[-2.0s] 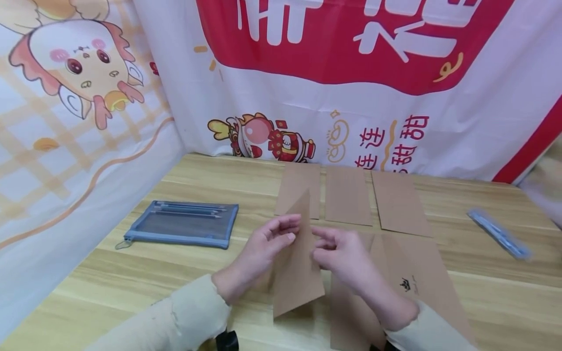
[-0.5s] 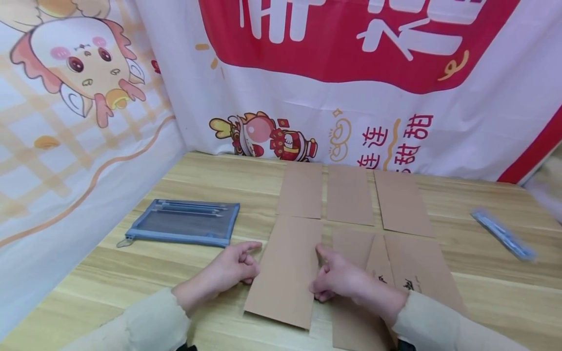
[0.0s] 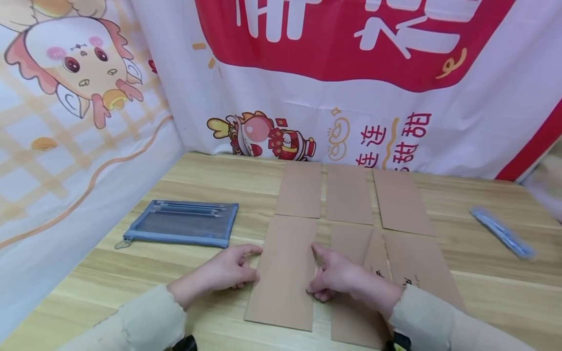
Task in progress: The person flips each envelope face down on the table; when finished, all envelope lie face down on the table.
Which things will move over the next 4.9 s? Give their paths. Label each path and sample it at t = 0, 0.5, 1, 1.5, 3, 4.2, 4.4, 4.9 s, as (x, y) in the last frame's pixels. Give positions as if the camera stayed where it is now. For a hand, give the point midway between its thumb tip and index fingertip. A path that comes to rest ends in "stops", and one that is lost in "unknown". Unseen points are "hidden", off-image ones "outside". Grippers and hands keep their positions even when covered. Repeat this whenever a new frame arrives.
brown paper envelope: (358, 280) (358, 280) (358, 280) (358, 280) (321, 267) (340, 275) stops
left hand: (258, 262) (296, 232) (327, 254) (331, 258) (309, 229) (335, 229) (335, 228) (329, 226)
right hand: (307, 264) (359, 237) (385, 261) (382, 264) (326, 256) (348, 241) (336, 243) (327, 246)

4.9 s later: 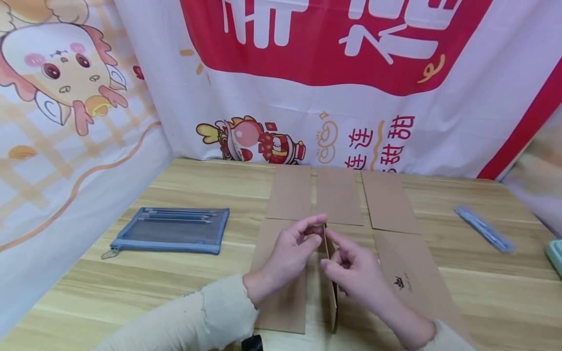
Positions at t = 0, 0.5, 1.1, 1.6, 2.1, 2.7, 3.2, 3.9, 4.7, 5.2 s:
brown paper envelope: (332, 273) (334, 263) (351, 233) (348, 232) (349, 257) (347, 275) (346, 279) stops
left hand: (319, 227) (323, 226) (300, 224) (305, 223) (310, 241) (313, 260) (313, 265) (338, 248) (371, 248) (374, 250)
right hand: (318, 247) (336, 242) (375, 231) (374, 235) (372, 252) (366, 271) (364, 276) (398, 247) (448, 255) (441, 258)

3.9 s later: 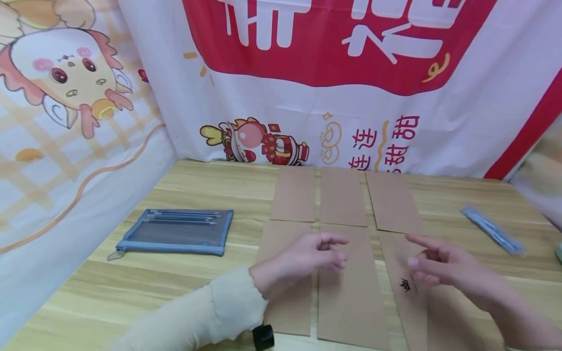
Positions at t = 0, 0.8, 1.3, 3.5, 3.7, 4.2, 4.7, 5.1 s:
brown paper envelope: (420, 291) (420, 291) (420, 291) (410, 278) (412, 278) (413, 277) (416, 278) (424, 265)
left hand: (343, 249) (376, 249) (379, 251) (402, 228) (404, 228) (400, 226) (395, 228) (378, 225)
right hand: (403, 248) (454, 256) (448, 259) (401, 251) (413, 243) (399, 239) (402, 239) (423, 229)

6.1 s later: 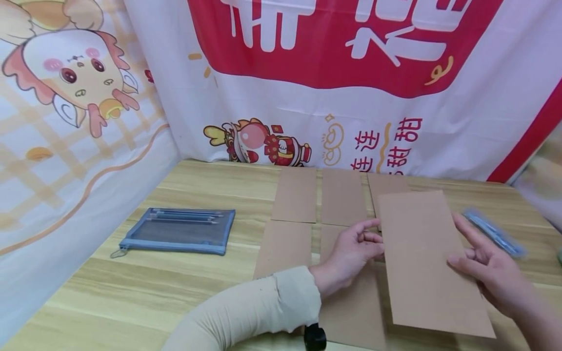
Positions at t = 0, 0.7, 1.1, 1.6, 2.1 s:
brown paper envelope: (429, 260) (424, 279) (426, 288) (427, 291) hidden
left hand: (380, 234) (383, 248) (384, 259) (385, 264) unknown
right hand: (446, 235) (439, 264) (440, 271) (442, 274) unknown

